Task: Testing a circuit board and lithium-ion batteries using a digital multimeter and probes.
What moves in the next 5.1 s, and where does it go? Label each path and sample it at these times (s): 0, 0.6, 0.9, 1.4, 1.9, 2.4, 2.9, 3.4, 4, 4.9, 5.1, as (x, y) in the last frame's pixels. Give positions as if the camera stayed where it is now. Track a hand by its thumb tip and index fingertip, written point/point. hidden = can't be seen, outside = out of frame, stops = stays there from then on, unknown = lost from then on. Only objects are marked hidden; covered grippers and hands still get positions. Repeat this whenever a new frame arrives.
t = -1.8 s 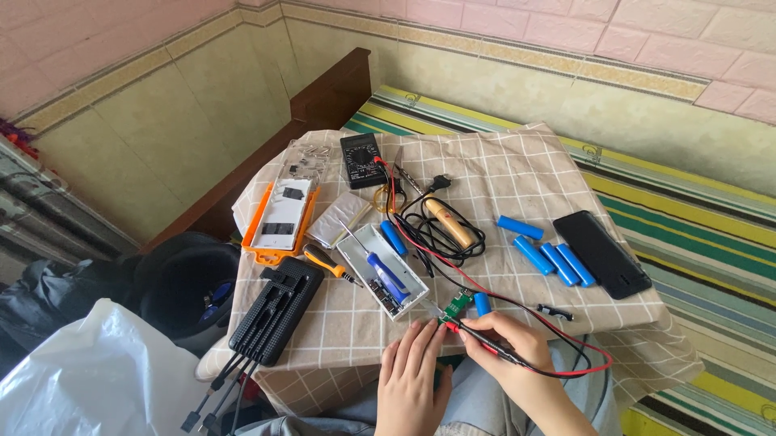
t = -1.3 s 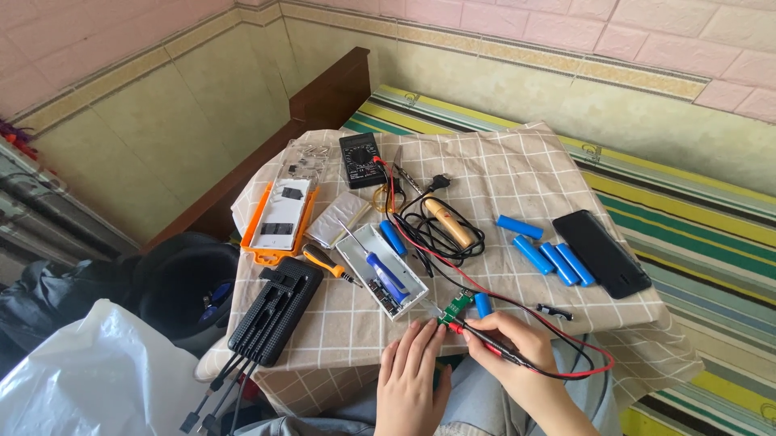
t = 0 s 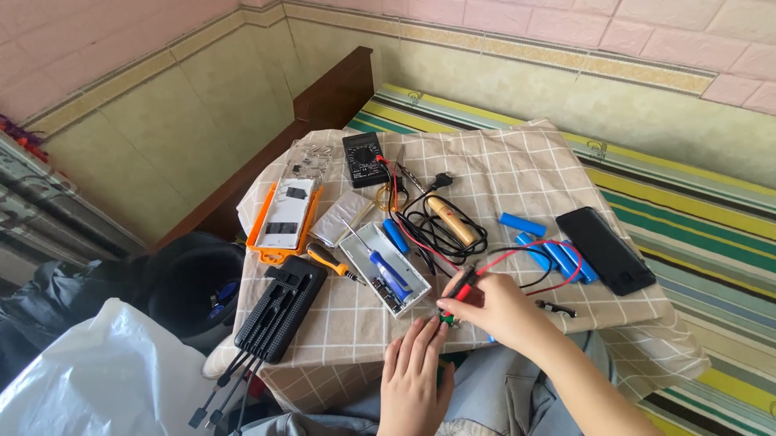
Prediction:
green circuit board: (450, 316) (456, 318) (460, 312) (465, 310) (459, 318) (456, 314) (453, 316) (455, 314) (451, 317) stops
red and black multimeter probes: (462, 287) (487, 296) (530, 304) (542, 329) (524, 281) (529, 269) (530, 270) (522, 284) (512, 286) stops
left hand: (451, 371)/(444, 325) (449, 371)/(447, 325) (452, 369)/(446, 328) (460, 340)/(454, 310) (456, 333)/(448, 316) (454, 333)/(448, 333) (450, 336)/(452, 326) (448, 333)/(446, 322) (454, 333)/(446, 320) stops
right hand: (446, 310)/(447, 308) (463, 312)/(461, 308) (509, 312)/(507, 295) (523, 331)/(525, 317) (514, 272)/(514, 268) (516, 268)/(509, 258) (514, 269)/(508, 258) (500, 286)/(500, 272) (491, 293)/(488, 285) (486, 293)/(489, 283) (491, 288)/(491, 282)

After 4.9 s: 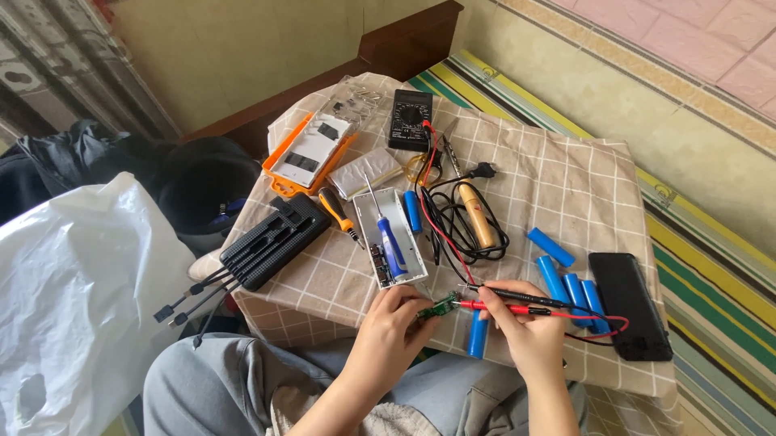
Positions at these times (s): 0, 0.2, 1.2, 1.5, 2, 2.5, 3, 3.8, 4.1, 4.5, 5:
green circuit board: (438, 308) (438, 307) (457, 326) (477, 363) (477, 379) (483, 393) (474, 376) (440, 315) (428, 306) (426, 316) (424, 319)
red and black multimeter probes: (509, 303) (515, 300) (540, 293) (537, 292) stops
left hand: (436, 324)/(431, 309) (436, 323)/(431, 308) (423, 356)/(434, 318) (401, 385)/(448, 344) (397, 406)/(442, 358) (398, 412)/(443, 373) (391, 390)/(437, 349) (379, 339)/(407, 304) (371, 329)/(395, 291) (362, 332)/(388, 295) (357, 332)/(384, 296)
right hand: (482, 294)/(489, 286) (490, 291)/(492, 285) (520, 280)/(523, 272) (514, 277)/(518, 272) (512, 276)/(518, 271) (511, 276)/(518, 273) (510, 276)/(517, 271) (506, 280)/(515, 266) stops

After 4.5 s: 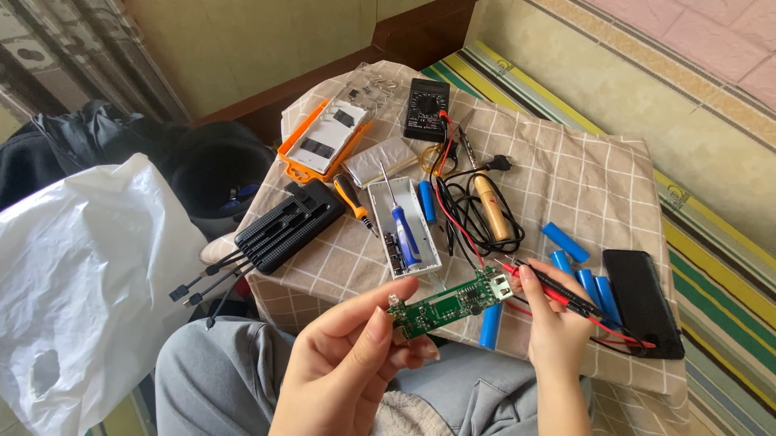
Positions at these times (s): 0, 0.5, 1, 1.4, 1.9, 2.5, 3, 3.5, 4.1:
green circuit board: (450, 306) (447, 310) (439, 311) (428, 317) (433, 329) (433, 329) (437, 332) (440, 335) (441, 343)
left hand: (384, 320)/(410, 284) (379, 319)/(406, 284) (371, 353)/(395, 308) (364, 376)/(381, 324) (365, 381)/(383, 327) (361, 380)/(380, 328) (358, 376)/(386, 329) (364, 380)/(389, 331) (367, 394)/(391, 346)

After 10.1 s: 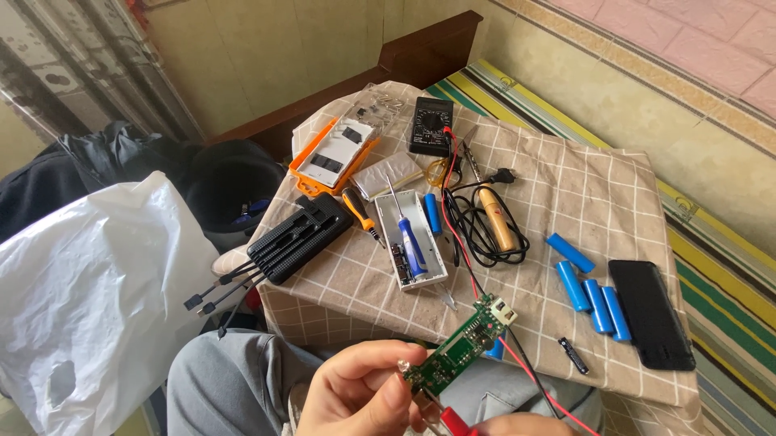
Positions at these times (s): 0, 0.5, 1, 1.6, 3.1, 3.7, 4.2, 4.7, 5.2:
green circuit board: (460, 348) (458, 350) (448, 394) (467, 387) (438, 313) (439, 314) (451, 317) stops
red and black multimeter probes: hidden (458, 417) (458, 424) (491, 408) (651, 259) (679, 287) (732, 320) (519, 359) (563, 295)
blue cylindrical battery: (495, 345) (495, 345) (495, 345) (495, 345) (528, 327) (561, 328) (537, 339) (566, 345) (573, 337)
left hand: (398, 390)/(413, 354) (408, 398)/(417, 369) (419, 417)/(416, 347) (447, 425)/(462, 377) (438, 327)/(442, 303) (439, 327)/(444, 308) (448, 331)/(454, 316) (458, 326)/(460, 313) (450, 328)/(452, 312)

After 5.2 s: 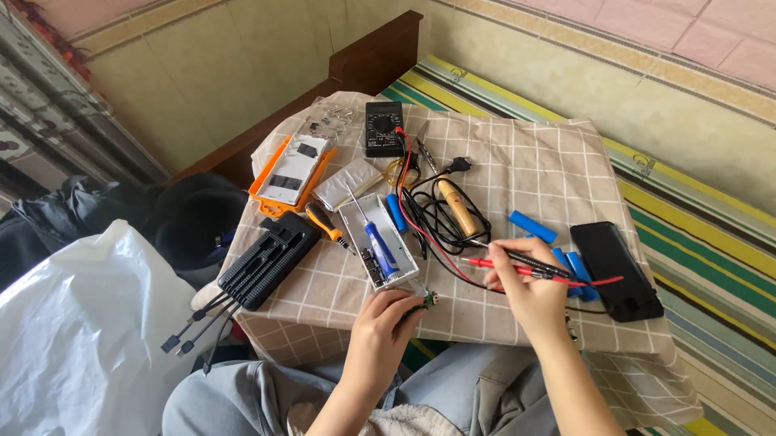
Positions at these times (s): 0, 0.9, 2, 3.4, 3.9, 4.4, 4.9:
red and black multimeter probes: (521, 265) (488, 273) stops
blue cylindrical battery: (527, 303) (541, 291) stops
right hand: (494, 254)/(498, 248) (457, 272)/(456, 265) (455, 272)/(456, 270) (447, 281)/(450, 285) stops

